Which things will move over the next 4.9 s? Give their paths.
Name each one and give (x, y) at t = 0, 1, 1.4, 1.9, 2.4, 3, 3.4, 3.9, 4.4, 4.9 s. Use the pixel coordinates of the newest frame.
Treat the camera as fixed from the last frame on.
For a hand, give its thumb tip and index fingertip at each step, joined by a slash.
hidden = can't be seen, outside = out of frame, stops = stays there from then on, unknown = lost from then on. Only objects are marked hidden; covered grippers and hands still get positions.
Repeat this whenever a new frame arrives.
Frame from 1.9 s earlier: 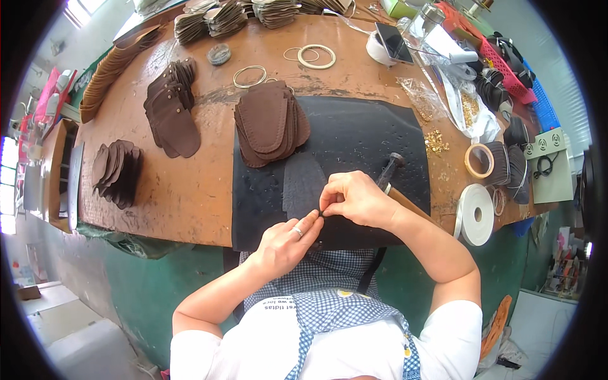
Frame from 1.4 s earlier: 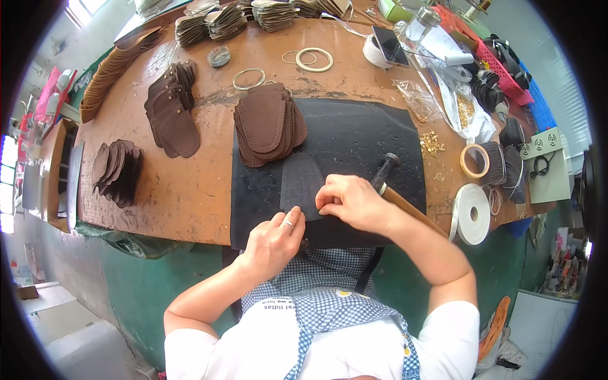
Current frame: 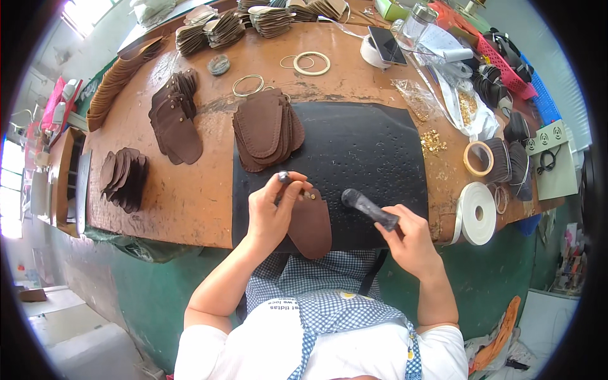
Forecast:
hammer with wooden handle: (384, 218) (381, 220) (428, 206) (407, 204) (402, 197) stops
metal rivet setting punch: (282, 185) (303, 189) (316, 191) (321, 189) (289, 198) (177, 157) (234, 107) (253, 152) (279, 212) (279, 218)
brown leather piece: (310, 224) (315, 227) (315, 229) (316, 229) (310, 224) (227, 164) (187, 139) stops
brown leather piece: (259, 124) (259, 124) (259, 124) (259, 124) (259, 124) (259, 124) (259, 124) (265, 125) (310, 227) (307, 235)
left hand: (299, 184)/(301, 178) (317, 195)/(308, 188) (318, 196)/(311, 191) (323, 197)/(314, 192) (292, 202)/(290, 191) (199, 159)/(194, 154) (248, 111)/(238, 97) (258, 117)/(251, 106) (315, 215)/(314, 208) (314, 219)/(319, 211)
right hand: (381, 224)/(382, 212) (379, 224)/(378, 211) (404, 212)/(396, 174) (391, 215)/(380, 191) (403, 203)/(410, 188) (436, 157)/(437, 156) (442, 157)/(442, 155) (433, 165)/(433, 160) (345, 217)/(345, 208) (325, 218)/(327, 212)

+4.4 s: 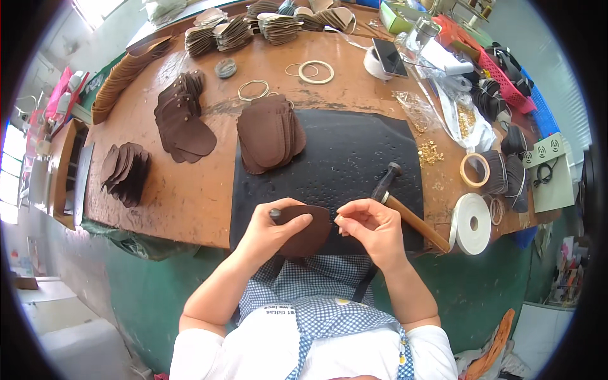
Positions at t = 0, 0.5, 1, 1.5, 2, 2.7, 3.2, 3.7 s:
metal rivet setting punch: (275, 215) (275, 221) (281, 234) (277, 220) (279, 218) (281, 219) (276, 216) (281, 212)
brown leather piece: (305, 230) (301, 238) (308, 241) stops
right hand: (340, 222)/(340, 213) (320, 222)/(322, 216) (324, 229)/(325, 221) (325, 223)/(326, 209) (326, 227)/(322, 222) (322, 227)/(324, 210) (318, 229)/(323, 208) (320, 227)/(326, 199)

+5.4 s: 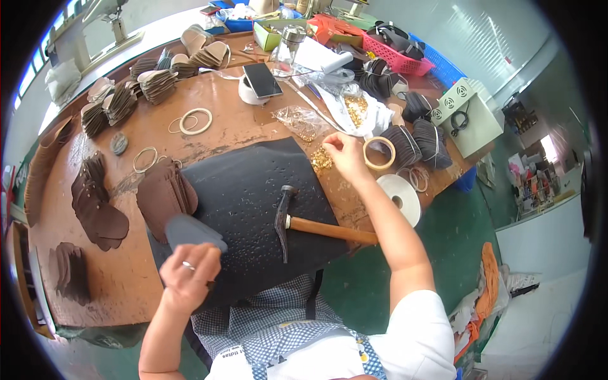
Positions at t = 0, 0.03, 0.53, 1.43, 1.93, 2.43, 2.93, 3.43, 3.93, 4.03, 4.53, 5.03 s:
hammer with wooden handle: (309, 226) (309, 226) (309, 226) (309, 226) (309, 226) (298, 222) (304, 221) (289, 244) (288, 243) (284, 240) (256, 234) (284, 232)
metal rivet setting punch: hidden hidden hidden hidden hidden (164, 304) (174, 262) (195, 255) (209, 246) (216, 245) (221, 244) (212, 245)
brown leather piece: (193, 236) (198, 241) (202, 256) (207, 252) (207, 251) (198, 279) (219, 279) (219, 279) (226, 279) stops
left hand: (208, 260)/(211, 252) (213, 262)/(218, 253) (217, 294)/(226, 272) (229, 291)/(231, 270) (222, 290)/(224, 271) (170, 274)/(171, 265) (185, 257)/(185, 253) (204, 251)/(204, 244) (218, 248)/(211, 244) (220, 250)/(215, 245) (225, 248)/(216, 245) (218, 248)/(216, 246)
right hand: (315, 152)/(316, 151) (325, 143)/(326, 142) (310, 146)/(311, 145) (235, 260)/(231, 258) (236, 260)/(236, 255) (304, 218)/(303, 213) (313, 230)/(313, 218) (293, 247)/(291, 237) (289, 248)/(289, 238) (289, 245)/(286, 233) (264, 249)/(242, 227) (275, 243)/(260, 218)

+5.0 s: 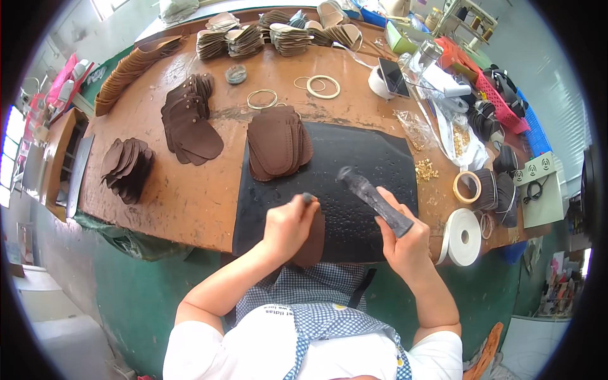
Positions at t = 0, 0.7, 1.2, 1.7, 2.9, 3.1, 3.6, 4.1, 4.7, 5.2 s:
metal rivet setting punch: (307, 199) (283, 211) (208, 138) hidden hidden (254, 139) (281, 213) (291, 224) (290, 220) (289, 218)
brown leather piece: (311, 237) (304, 233) (201, 137) (193, 141) stops
brown leather piece: (273, 142) (273, 142) (273, 142) (273, 142) (275, 142) (279, 148) (306, 235) (311, 242) (313, 247) (311, 241)
left hand: (312, 205)/(310, 202) (295, 218)/(289, 210) (222, 134)/(217, 132) (258, 130)/(256, 116) (261, 130)/(258, 118) (266, 141)/(262, 129) (305, 216)/(306, 211) (313, 226)/(314, 219) stops
right hand: (375, 222)/(377, 194) (376, 220)/(375, 214) (375, 221)/(374, 216) (426, 189)/(427, 186) (369, 205)/(364, 196) (363, 207)/(357, 198) (335, 223)/(335, 217) (323, 226)/(325, 218) (323, 231)/(325, 223) (326, 226)/(324, 216)

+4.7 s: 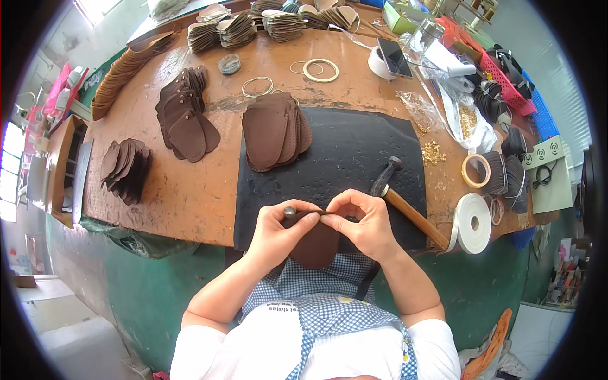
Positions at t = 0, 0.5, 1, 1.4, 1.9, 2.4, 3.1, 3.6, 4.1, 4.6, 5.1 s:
brown leather piece: (314, 240) (312, 234) (313, 239) (312, 240) (310, 238) (309, 239) (319, 241) (293, 193) (293, 199) (297, 199) (298, 196)
left hand: (317, 218)/(317, 212) (316, 215)/(316, 211) (317, 222)/(313, 216) (315, 219)/(310, 217) (313, 221)/(308, 219) (310, 224)/(309, 223) (312, 225)/(306, 220) (295, 231)/(312, 220) (293, 242)/(309, 224) (299, 246)/(315, 225) (301, 246)/(313, 227)
right hand: (325, 222)/(327, 215) (328, 217)/(325, 206) (325, 219)/(325, 212) (320, 223)/(324, 215) (322, 221)/(320, 214) (322, 225)/(325, 214) (326, 223)/(327, 202) (417, 135)/(420, 135) (421, 134)/(422, 135) (325, 217)/(320, 215) (321, 220)/(318, 216)

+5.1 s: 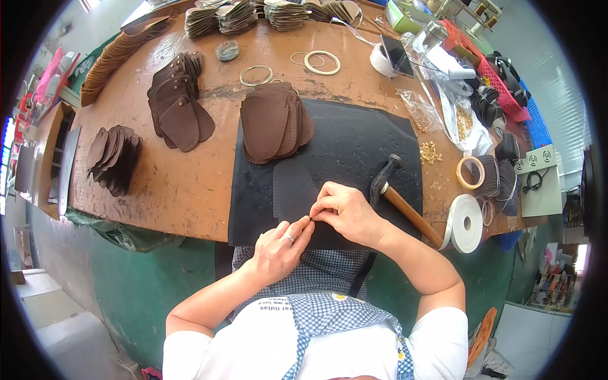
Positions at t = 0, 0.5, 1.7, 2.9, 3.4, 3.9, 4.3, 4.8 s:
hammer with wooden handle: (396, 200) (396, 200) (393, 197) (353, 212) (351, 211) (353, 209) (353, 208) (388, 183)
metal rivet setting punch: hidden hidden (259, 198) (292, 192) (268, 168) (274, 182) (289, 179) (302, 184)
brown leather piece: (295, 190) (293, 191) (306, 219) stops
left hand: (296, 242)/(310, 222) (293, 245)/(310, 225) (275, 192)/(274, 180) (292, 194)/(299, 185) (282, 177)/(282, 174) (289, 184)/(290, 176) (298, 184)/(297, 175) (305, 188)/(301, 184)
right hand: (318, 215)/(316, 211) (314, 215)/(316, 208) (400, 203)/(403, 193) (356, 222)/(359, 211) (355, 222)/(358, 211) (354, 222)/(357, 211) (356, 221)/(359, 211) (385, 206)/(385, 184)

